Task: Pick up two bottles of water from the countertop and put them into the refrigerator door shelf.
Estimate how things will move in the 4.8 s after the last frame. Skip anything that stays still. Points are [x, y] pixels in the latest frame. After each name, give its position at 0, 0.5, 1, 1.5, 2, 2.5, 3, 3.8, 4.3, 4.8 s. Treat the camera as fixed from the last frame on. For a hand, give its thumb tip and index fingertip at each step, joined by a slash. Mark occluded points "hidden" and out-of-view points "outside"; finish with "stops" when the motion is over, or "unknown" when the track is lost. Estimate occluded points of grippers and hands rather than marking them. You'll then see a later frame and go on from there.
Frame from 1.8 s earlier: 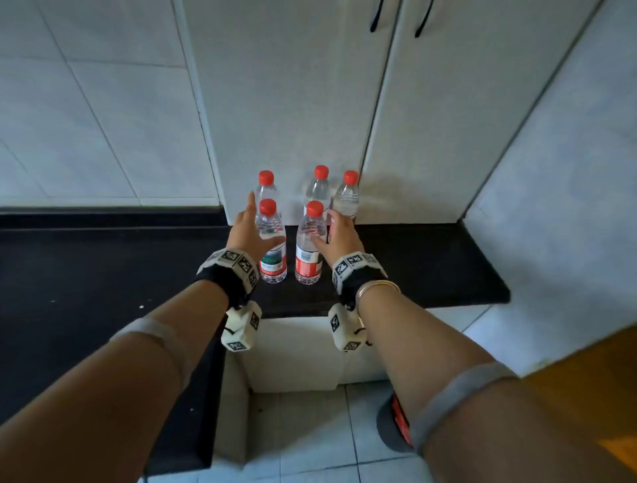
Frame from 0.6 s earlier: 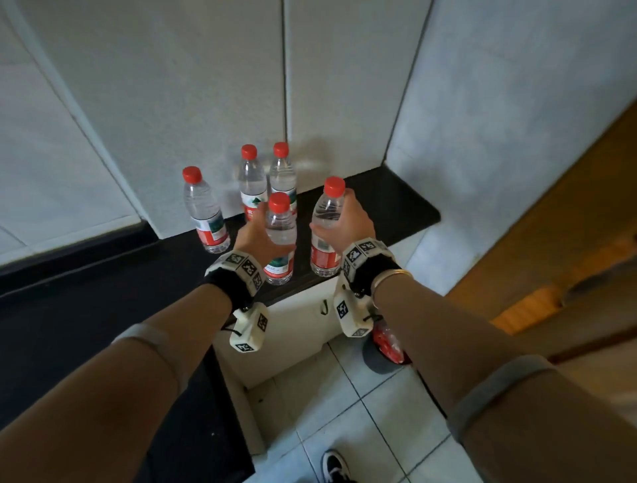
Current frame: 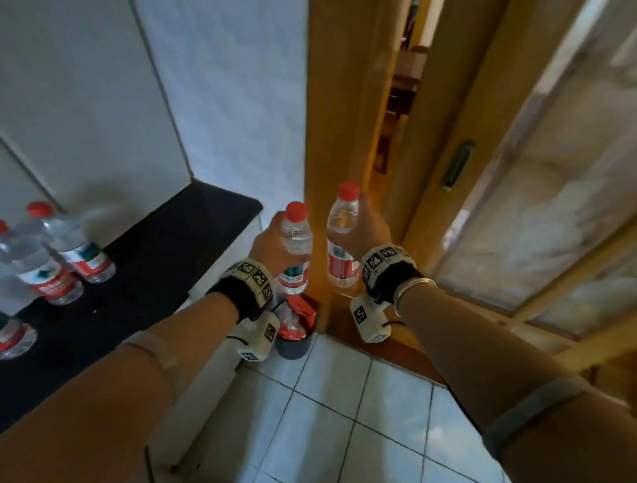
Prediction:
red-capped water bottle: [295, 249] [538, 258] outside outside outside outside outside outside outside outside
red-capped water bottle: [344, 236] [608, 263] outside outside outside outside outside outside outside outside
left hand: [313, 254]/[297, 223] [565, 271]/[536, 224] outside outside outside outside outside outside outside outside
right hand: [324, 231]/[350, 197] [593, 249]/[635, 226] outside outside outside outside outside outside outside outside

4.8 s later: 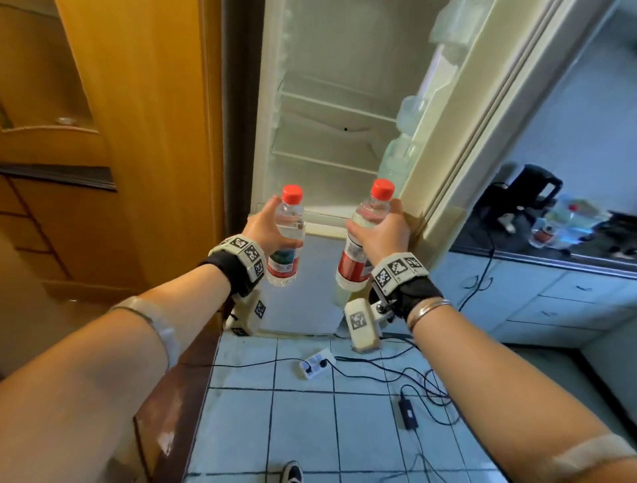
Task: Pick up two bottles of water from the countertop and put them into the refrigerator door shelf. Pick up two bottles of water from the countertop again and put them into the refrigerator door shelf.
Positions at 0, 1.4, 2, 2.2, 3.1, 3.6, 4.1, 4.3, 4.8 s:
red-capped water bottle: [287, 236] [407, 192] [401, 212] [401, 212] [400, 209] [400, 209] hidden hidden hidden
red-capped water bottle: [365, 235] [434, 215] [434, 223] [435, 223] [438, 209] hidden hidden hidden hidden
upper refrigerator door: [488, 119] [524, 187] [524, 187] [524, 187] [524, 187] hidden hidden hidden hidden
left hand: [306, 243]/[288, 201] [422, 195]/[410, 178] [411, 202]/[399, 192] [408, 203]/[396, 193] [343, 168]/[335, 151] [248, 179]/[230, 163] [83, 335]/[21, 313] outside unknown
right hand: [348, 220]/[371, 207] [420, 213]/[442, 211] [422, 219]/[442, 218] [423, 217]/[445, 216] [358, 162]/[363, 151] [264, 172]/[258, 160] [96, 306]/[58, 287] outside unknown

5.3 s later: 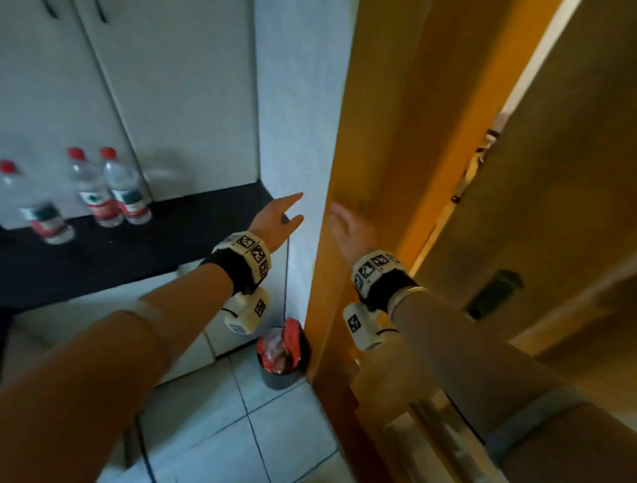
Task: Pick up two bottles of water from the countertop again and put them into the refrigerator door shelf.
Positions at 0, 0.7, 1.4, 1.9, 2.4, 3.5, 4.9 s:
red-capped water bottle: [94, 189] [94, 189] [100, 191] [101, 195] [129, 191] [387, 375] hidden
red-capped water bottle: [125, 187] [125, 187] [122, 183] [126, 184] [159, 192] [441, 443] hidden
left hand: [302, 217]/[300, 193] [118, 177]/[108, 153] [100, 174]/[71, 152] [104, 180]/[84, 165] [124, 183]/[116, 161] [390, 412]/[417, 371] unknown
right hand: [329, 215]/[329, 204] [146, 168]/[147, 164] [104, 175]/[119, 164] [108, 179]/[117, 177] [132, 181]/[151, 169] [415, 410]/[486, 421] unknown

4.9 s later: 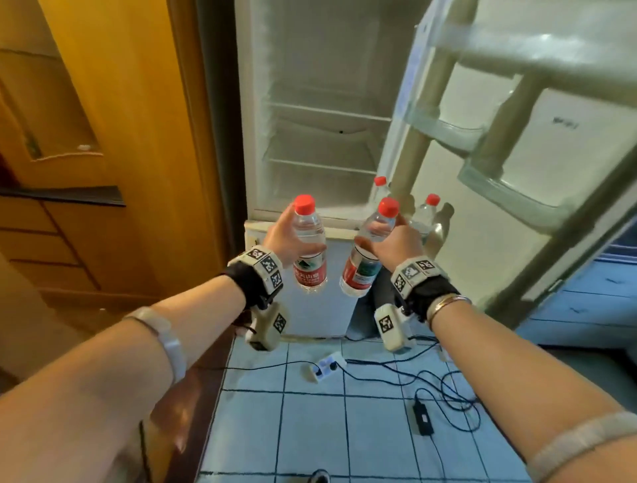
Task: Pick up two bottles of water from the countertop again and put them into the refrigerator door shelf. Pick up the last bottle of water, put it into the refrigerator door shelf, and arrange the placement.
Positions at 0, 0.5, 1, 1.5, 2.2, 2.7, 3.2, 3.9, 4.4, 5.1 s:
red-capped water bottle: [309, 244] [417, 190] [428, 208] [416, 220] [408, 212] [408, 212] [408, 212] hidden hidden hidden
red-capped water bottle: [368, 249] [464, 189] [460, 207] [456, 215] [424, 208] [424, 208] hidden hidden hidden hidden
left hand: [327, 247]/[309, 209] [430, 203]/[414, 180] [435, 225]/[426, 205] [422, 220]/[407, 212] [400, 210]/[393, 186] [317, 199]/[312, 173] [226, 203]/[205, 175] outside unknown
right hand: [354, 238]/[378, 223] [436, 212]/[453, 209] [443, 237]/[461, 237] [443, 241]/[466, 243] [434, 215]/[462, 197] [334, 192]/[345, 177] [246, 193]/[244, 174] outside unknown

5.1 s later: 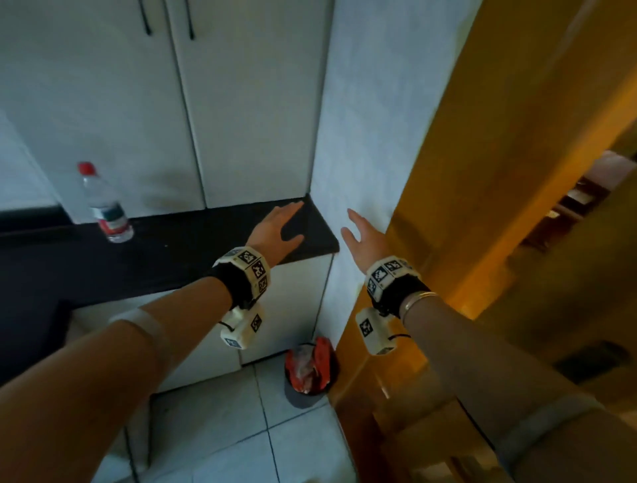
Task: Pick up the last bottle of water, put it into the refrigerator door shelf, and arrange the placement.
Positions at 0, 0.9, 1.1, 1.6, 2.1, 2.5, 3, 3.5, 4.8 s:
red-capped water bottle: [105, 203] [105, 203] [105, 203] [102, 201] [133, 198] [186, 205] [304, 258] [514, 471] hidden
left hand: [302, 236]/[298, 200] [93, 197]/[83, 169] [80, 193]/[64, 167] [75, 198]/[61, 169] [100, 191]/[92, 161] [155, 195]/[158, 162] [272, 241]/[288, 209] [464, 420]/[516, 389] unknown
right hand: [343, 228]/[348, 210] [125, 187]/[133, 170] [106, 188]/[115, 171] [80, 199]/[94, 181] [108, 192]/[127, 174] [156, 195]/[180, 181] [274, 244]/[316, 229] [490, 444]/[570, 451] unknown

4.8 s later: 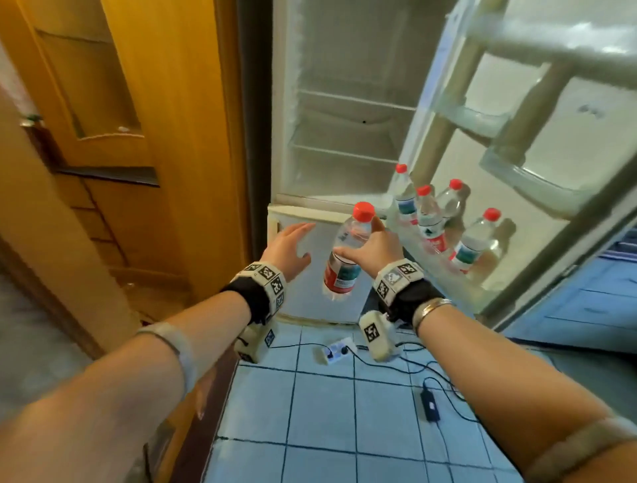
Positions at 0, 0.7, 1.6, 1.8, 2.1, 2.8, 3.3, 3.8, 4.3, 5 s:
red-capped water bottle: [430, 220] [430, 220] [430, 220] [430, 220] [430, 220] [430, 220] [430, 220] [441, 225] [462, 236] [465, 232]
red-capped water bottle: [475, 241] [475, 241] [477, 234] [478, 232] [481, 231] [491, 220] stops
red-capped water bottle: [349, 252] [500, 227] [495, 233] [495, 233] [501, 233] [502, 223] stops
left hand: [309, 254]/[309, 220] [449, 227]/[459, 204] [498, 226]/[495, 222] [498, 224]/[495, 222] [499, 226]/[496, 223] [497, 209]/[500, 202] [451, 174]/[455, 178] [449, 184]/[457, 177] [461, 190]/[464, 185] [454, 186]/[460, 179]
right hand: [332, 247]/[356, 228] [483, 224]/[506, 223] [483, 239]/[514, 234] [482, 240]/[508, 238] [487, 241]/[518, 237] [510, 213]/[528, 204] [451, 202]/[455, 190] [429, 196]/[437, 196] [469, 203]/[476, 205] [473, 197]/[486, 190]

